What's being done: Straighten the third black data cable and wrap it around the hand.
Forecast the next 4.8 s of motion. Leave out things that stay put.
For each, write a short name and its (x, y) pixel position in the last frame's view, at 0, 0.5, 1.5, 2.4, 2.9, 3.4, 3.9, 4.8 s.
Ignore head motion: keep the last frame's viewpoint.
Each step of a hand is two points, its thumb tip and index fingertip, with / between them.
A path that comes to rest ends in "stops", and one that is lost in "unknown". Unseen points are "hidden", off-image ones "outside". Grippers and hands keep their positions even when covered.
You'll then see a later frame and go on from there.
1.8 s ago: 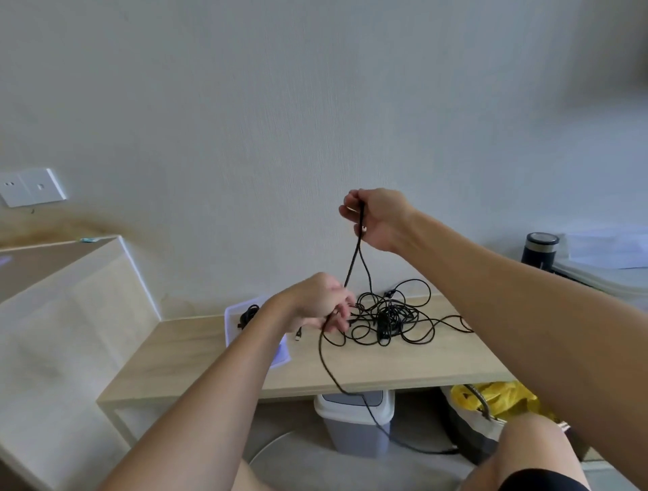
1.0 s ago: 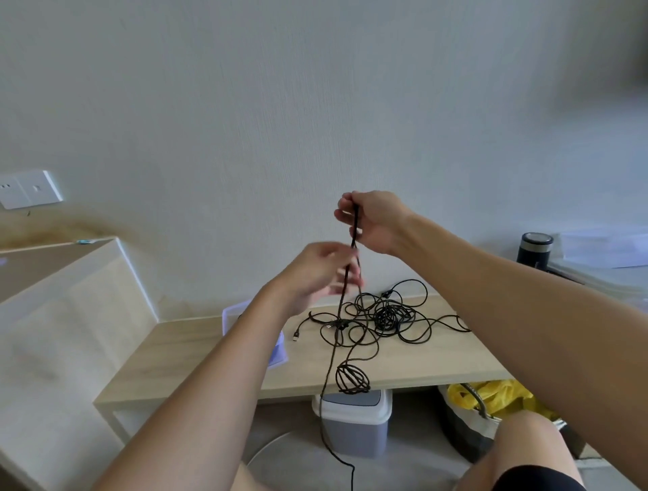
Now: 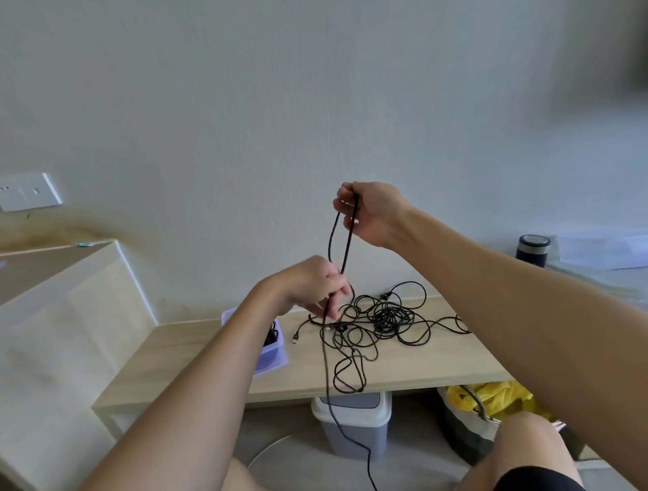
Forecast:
black data cable: (349, 241) (343, 217) (352, 230) (353, 220) (354, 231) (351, 239) (357, 241) (370, 244)
left hand: (343, 280)/(346, 296) (343, 217)/(349, 236) (351, 251)/(352, 263) (343, 237)/(346, 257) (335, 263)/(340, 279) (323, 268)/(335, 282) (349, 250)/(354, 264) (342, 270)/(350, 285)
right hand: (353, 192)/(346, 189) (347, 198)/(340, 195) (354, 198)/(348, 192) (355, 200)/(348, 194) (363, 206)/(359, 196) (362, 203)/(356, 201) (370, 203)/(362, 206) (382, 208)/(372, 198)

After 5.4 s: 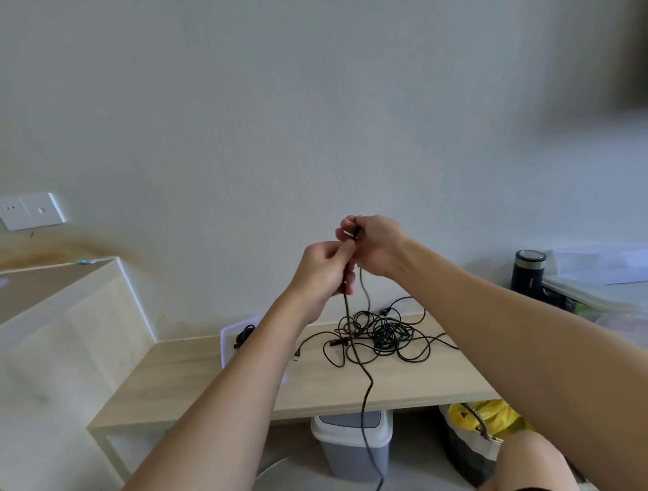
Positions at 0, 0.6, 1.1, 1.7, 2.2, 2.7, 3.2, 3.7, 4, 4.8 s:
black data cable: (354, 237) (361, 247) (360, 263) (340, 249) (352, 250) (357, 263) (359, 264) (345, 257) (366, 284) (378, 287)
left hand: (351, 246)/(357, 261) (333, 286)/(340, 302) (346, 289)/(355, 307) (367, 263)/(369, 271) (341, 257)/(345, 275) (330, 299)/(337, 317) (349, 305)/(353, 316) (342, 263)/(354, 267) (362, 295)/(367, 310) (326, 295)/(314, 294)
right hand: (355, 226)/(350, 222) (373, 216)/(365, 208) (379, 219)/(373, 211) (354, 260)/(353, 251) (359, 242)/(352, 235) (372, 236)/(361, 224) (375, 228)/(367, 216) (353, 233)/(344, 224) (354, 242)/(348, 234) (332, 226)/(334, 235)

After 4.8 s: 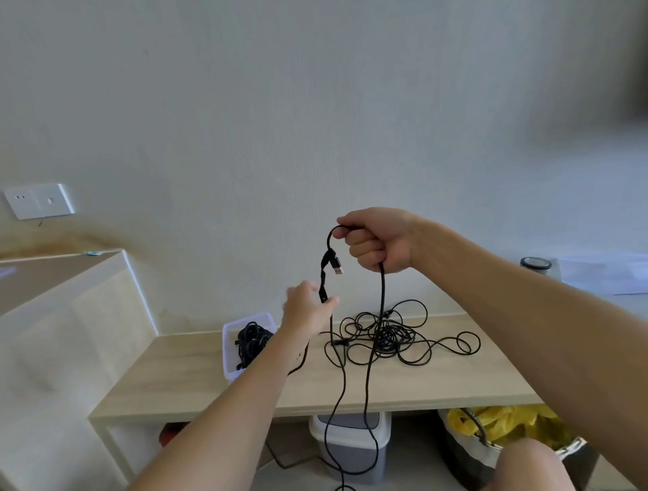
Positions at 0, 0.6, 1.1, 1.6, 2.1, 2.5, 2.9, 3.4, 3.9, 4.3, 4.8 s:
black data cable: (383, 289) (381, 289) (397, 290) (385, 345) (349, 359) (341, 358) (325, 338) (329, 347) (342, 359) (340, 360) (332, 350)
left hand: (330, 294)/(318, 293) (313, 259)/(305, 239) (321, 293)/(329, 307) (339, 317)/(328, 319) (341, 318)/(342, 333) (337, 312)/(350, 303) (318, 310)/(321, 300) (338, 337)/(341, 308) unknown
right hand: (339, 225)/(342, 234) (350, 218)/(350, 223) (345, 252)/(345, 260) (345, 302)/(344, 307) (333, 326)/(329, 330) (339, 325)/(335, 326) (324, 339)/(332, 330) (355, 312)/(352, 318) (338, 329)/(331, 330) (335, 350)/(331, 352) (337, 348)/(338, 355)

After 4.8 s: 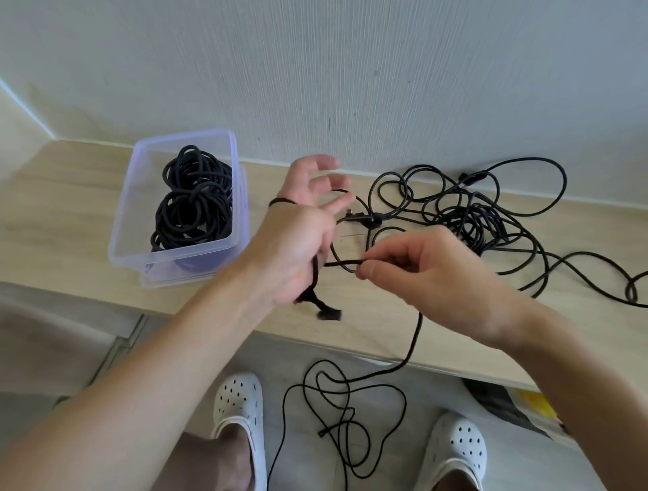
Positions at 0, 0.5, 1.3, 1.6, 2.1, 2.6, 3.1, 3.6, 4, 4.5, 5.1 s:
black data cable: (342, 263) (367, 292) (366, 278) (381, 282) (345, 266) (366, 281) (349, 238) (382, 277) (374, 248) (347, 233) (349, 214)
left hand: (321, 250)/(343, 172) (407, 308)/(460, 304) (346, 309)/(385, 304) (380, 362)/(424, 369) (336, 256)/(363, 146) (350, 340)/(385, 358) (345, 235)/(377, 152) (379, 327)/(410, 334) (381, 249)/(447, 174) (354, 272)/(397, 239) (359, 243)/(402, 142)
right hand: (357, 265)/(356, 283) (366, 231)/(375, 260) (366, 286)/(362, 289) (393, 239)/(388, 248) (354, 282)/(349, 304) (370, 247)/(378, 261) (365, 270)/(376, 300) (388, 231)/(388, 249) (376, 254)/(362, 274) (371, 278)/(377, 301) (357, 264)/(365, 297)

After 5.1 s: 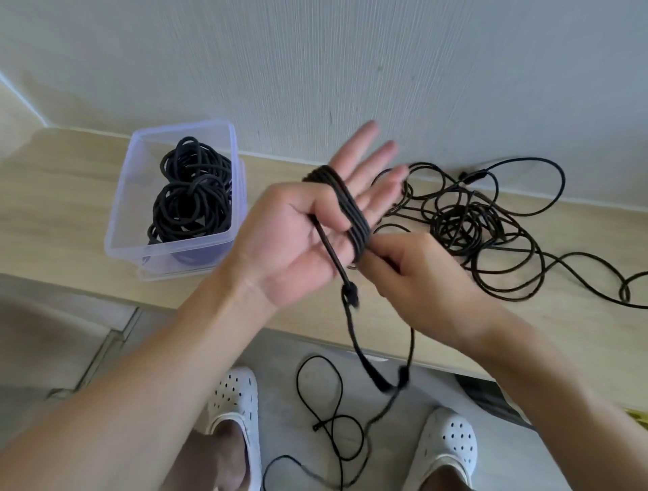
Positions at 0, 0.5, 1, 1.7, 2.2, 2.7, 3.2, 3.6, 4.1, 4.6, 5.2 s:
black data cable: (349, 211) (383, 286) (346, 210) (366, 230) (355, 245) (372, 232) (353, 241) (379, 273) (342, 226) (383, 261) (337, 221)
left hand: (360, 240)/(404, 139) (359, 332)/(390, 347) (346, 256)/(393, 166) (368, 274)/(451, 208) (346, 286)/(386, 280) (374, 274)/(447, 199) (365, 274)/(394, 274) (388, 321)/(448, 282) (369, 230)/(386, 183) (371, 323)/(432, 322) (328, 267)/(396, 246)
right hand: (356, 261)/(364, 294) (414, 201)/(404, 232) (353, 264)/(350, 290) (377, 247)/(380, 265) (378, 248)/(377, 275) (393, 262)/(377, 277) (396, 238)/(387, 256) (377, 228)/(378, 260) (359, 268)/(366, 290) (379, 223)/(374, 238) (364, 243)/(363, 267)

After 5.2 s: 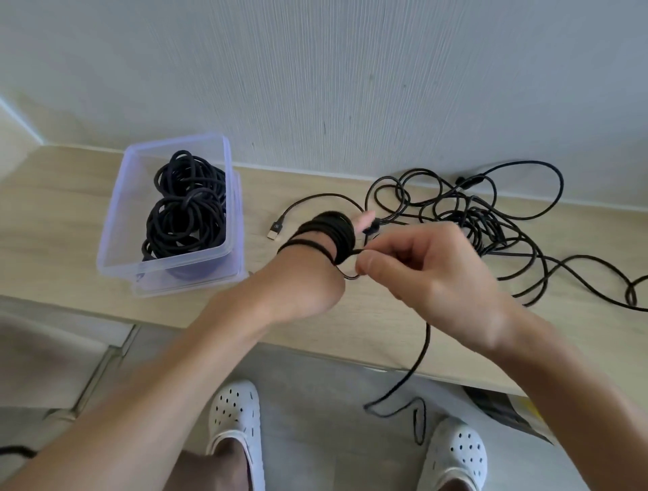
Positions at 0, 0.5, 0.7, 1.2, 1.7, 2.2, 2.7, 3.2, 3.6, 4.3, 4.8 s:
black data cable: (333, 233) (363, 225) (343, 214) (352, 257) (369, 227) (355, 259) (359, 224) (345, 241) (369, 268) (352, 258) (380, 265)
left hand: (325, 279)/(394, 256) (377, 264)/(440, 171) (349, 259)/(387, 164) (334, 313)/(363, 303) (377, 275)/(455, 211) (335, 301)/(366, 297) (362, 260)/(402, 206) (332, 292)/(375, 279) (360, 343)/(396, 322) (335, 301)/(376, 300) (373, 320)/(406, 296)
right hand: (361, 255)/(361, 280) (370, 247)/(376, 272) (353, 255)/(372, 284) (366, 239)/(367, 263) (373, 253)/(377, 275) (387, 227)/(383, 250) (370, 248)/(379, 275) (358, 265)/(363, 286) (379, 242)/(380, 265) (369, 264)/(379, 286) (389, 244)/(364, 260)

